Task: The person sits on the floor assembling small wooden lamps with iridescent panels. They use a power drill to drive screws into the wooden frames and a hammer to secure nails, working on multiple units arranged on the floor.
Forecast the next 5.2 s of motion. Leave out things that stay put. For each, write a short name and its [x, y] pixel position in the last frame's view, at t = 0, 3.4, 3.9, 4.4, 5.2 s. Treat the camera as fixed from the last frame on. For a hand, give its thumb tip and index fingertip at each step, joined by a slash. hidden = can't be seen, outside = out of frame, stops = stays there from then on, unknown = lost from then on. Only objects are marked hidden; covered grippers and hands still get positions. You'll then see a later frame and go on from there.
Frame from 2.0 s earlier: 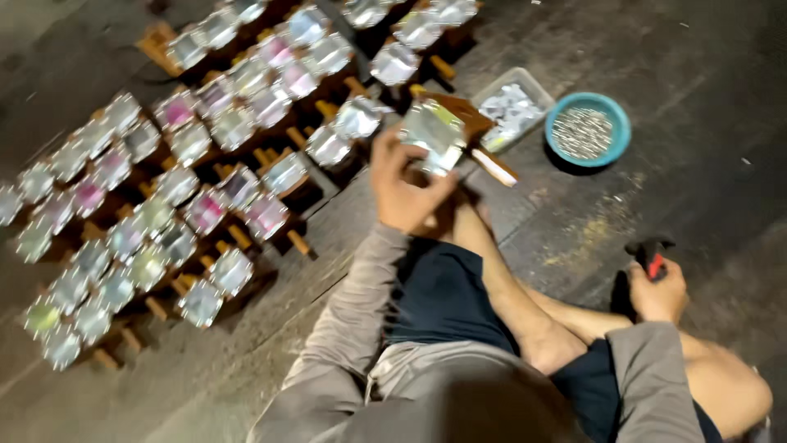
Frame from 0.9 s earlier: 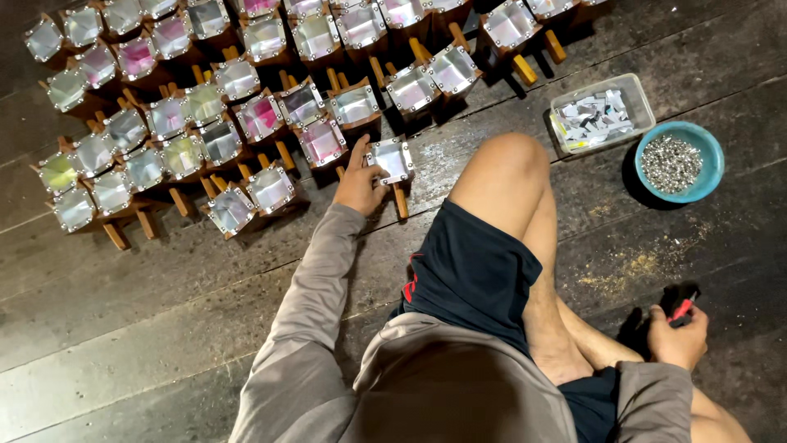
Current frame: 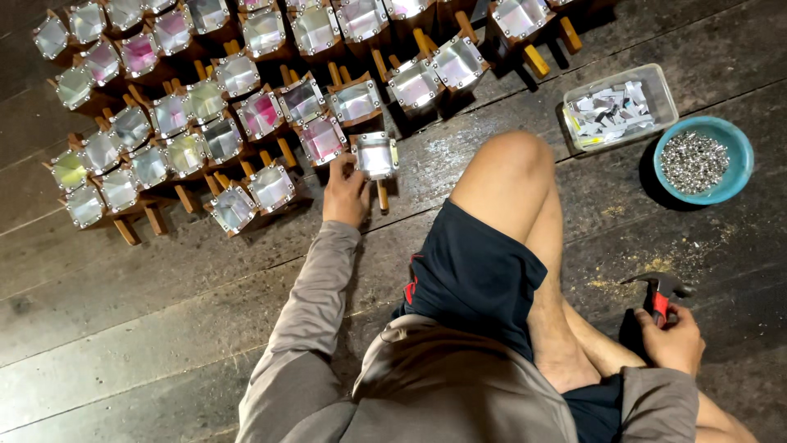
wooden lamp with white and pink lining: hidden outside outside outside [760, 3]
left hand: [369, 182]/[362, 179] outside outside outside outside

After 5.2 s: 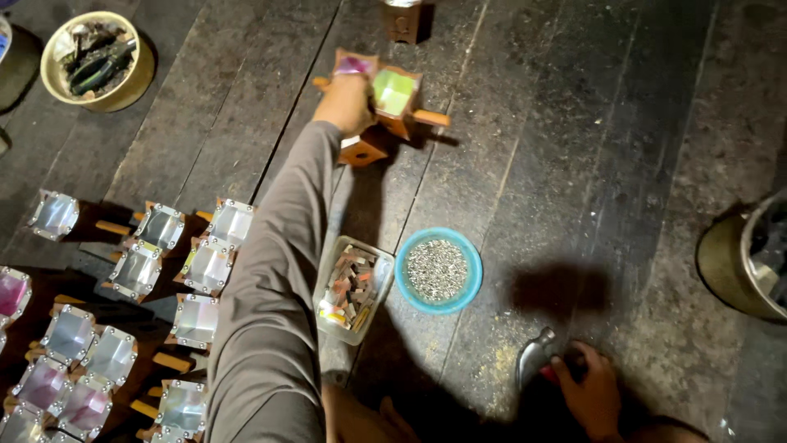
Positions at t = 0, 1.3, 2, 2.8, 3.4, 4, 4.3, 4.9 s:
claw hammer with red and black handle: [552, 369] [551, 384] [551, 384] [529, 369] hidden hidden hidden hidden
wooden lamp with green lining: [395, 96] [578, 265] [501, 427] outside hidden hidden hidden [454, 432]
wooden lamp with magenta lining: [354, 68] [581, 225] stops
wooden lamp with white and pink lining: [358, 143] [524, 244] stops
left hand: [369, 117]/[373, 110] [567, 374]/[589, 354] outside/[456, 416] [471, 433]/[472, 383] [470, 399]/[463, 363] [467, 409]/[466, 367] [463, 415]/[464, 372] [468, 428]/[457, 390]
right hand: [557, 361]/[573, 345] [563, 292]/[559, 290] [502, 431]/[506, 429] [508, 388]/[513, 369] [345, 297]/[342, 276] [354, 282]/[345, 275] [347, 288]/[351, 288] [359, 287]/[361, 290]

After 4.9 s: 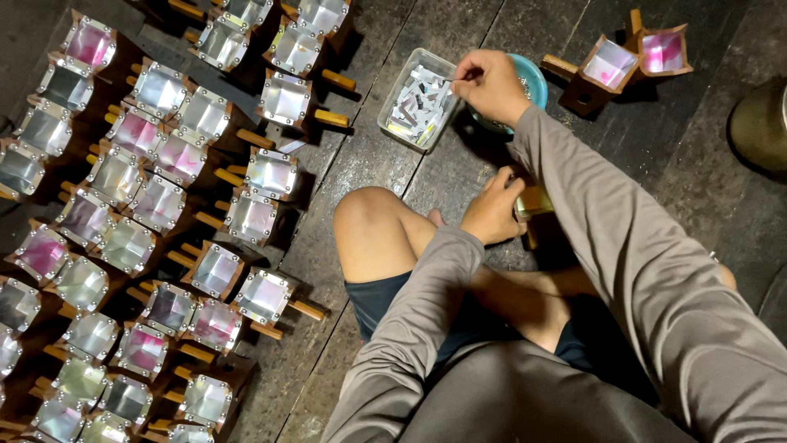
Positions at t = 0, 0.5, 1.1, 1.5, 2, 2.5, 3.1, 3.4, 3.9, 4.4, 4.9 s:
red power drill: [736, 368] [736, 368] [736, 368] [736, 368] [736, 368] [736, 368] [736, 368] [722, 368] [733, 363] outside [687, 284]
small metal strip: [456, 84] [555, 128] [537, 229] [532, 226] [534, 225] stops
left hand: [523, 227]/[520, 194] [537, 237]/[522, 190] [527, 239]/[529, 207] [528, 232]/[527, 221] [528, 234]/[525, 222] [538, 232]/[536, 222] [542, 229]/[536, 223] [545, 229]/[541, 221] [541, 228]/[536, 221] stops
right hand: [452, 86]/[456, 85] [556, 129]/[558, 125] [548, 232]/[548, 235] [545, 232]/[545, 234] [543, 232]/[545, 224] [542, 231]/[545, 220] [753, 341]/[766, 339] [713, 392]/[732, 406] [733, 382]/[718, 373] outside [697, 331]/[755, 285]

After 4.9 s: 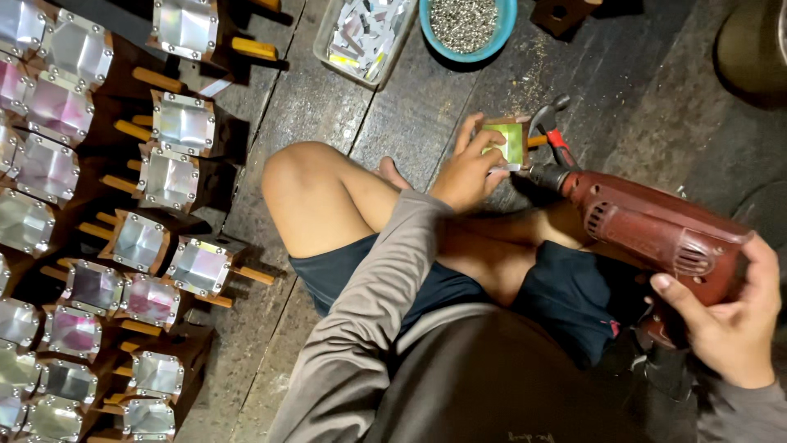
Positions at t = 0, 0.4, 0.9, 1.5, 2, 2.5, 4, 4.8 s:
red power drill: [658, 231] [629, 220] [625, 219] [606, 209] [586, 204] [580, 203] [599, 223] [588, 225]
left hand: [506, 171]/[496, 166] [504, 172]/[498, 166] [504, 172]/[498, 165] [502, 171]/[499, 163] [502, 171]/[499, 162] [502, 171]/[498, 163] [492, 171]/[495, 166] [486, 168]/[495, 164]
right hand: [663, 281]/[731, 231] [646, 269]/[707, 218] [642, 266]/[702, 211] [630, 255]/[683, 186] [625, 250]/[664, 172] [619, 248]/[644, 166] [621, 260]/[664, 196] [616, 253]/[650, 191]

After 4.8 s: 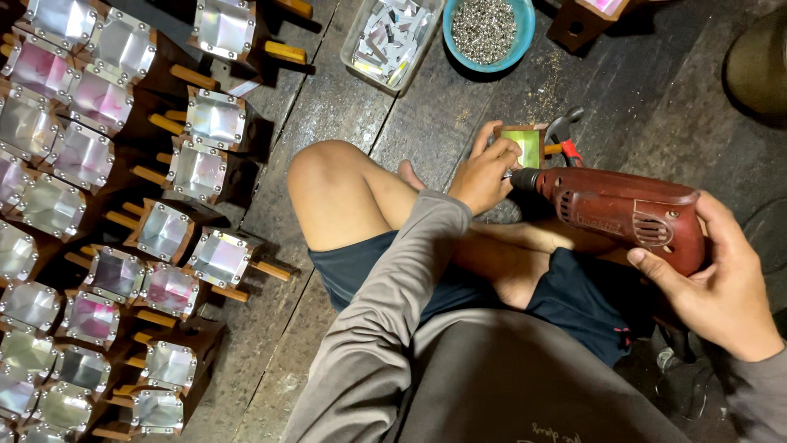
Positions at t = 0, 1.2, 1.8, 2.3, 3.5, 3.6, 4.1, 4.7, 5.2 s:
red power drill: [621, 214] [621, 216] [589, 210] [579, 206] [713, 368] [678, 365] [655, 360] hidden hidden
left hand: [504, 174]/[513, 170] [503, 174]/[516, 164] [503, 175]/[508, 173] [502, 172]/[508, 173] [526, 177]/[515, 171] stops
right hand: [639, 253]/[673, 193] [635, 256]/[675, 197] [622, 260]/[642, 182] [614, 256]/[629, 177] [714, 399]/[687, 378] [686, 394]/[660, 373] [656, 382]/[640, 401] [504, 44]/[504, 27] [496, 44]/[497, 46]

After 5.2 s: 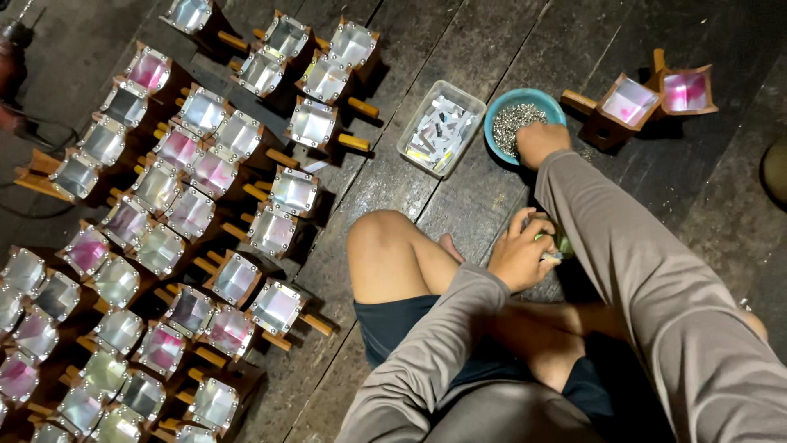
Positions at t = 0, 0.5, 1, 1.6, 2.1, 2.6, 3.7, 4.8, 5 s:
small silver nail: hidden hidden [535, 119] [575, 168] [587, 258] [564, 256] [559, 255] hidden hidden
right hand: [527, 147]/[528, 148] [528, 142]/[530, 140] [523, 119]/[526, 123] [577, 158]/[583, 159] [592, 257]/[596, 250] [568, 262]/[568, 253] [567, 262]/[563, 252] [591, 267]/[611, 240] [599, 259]/[613, 239]

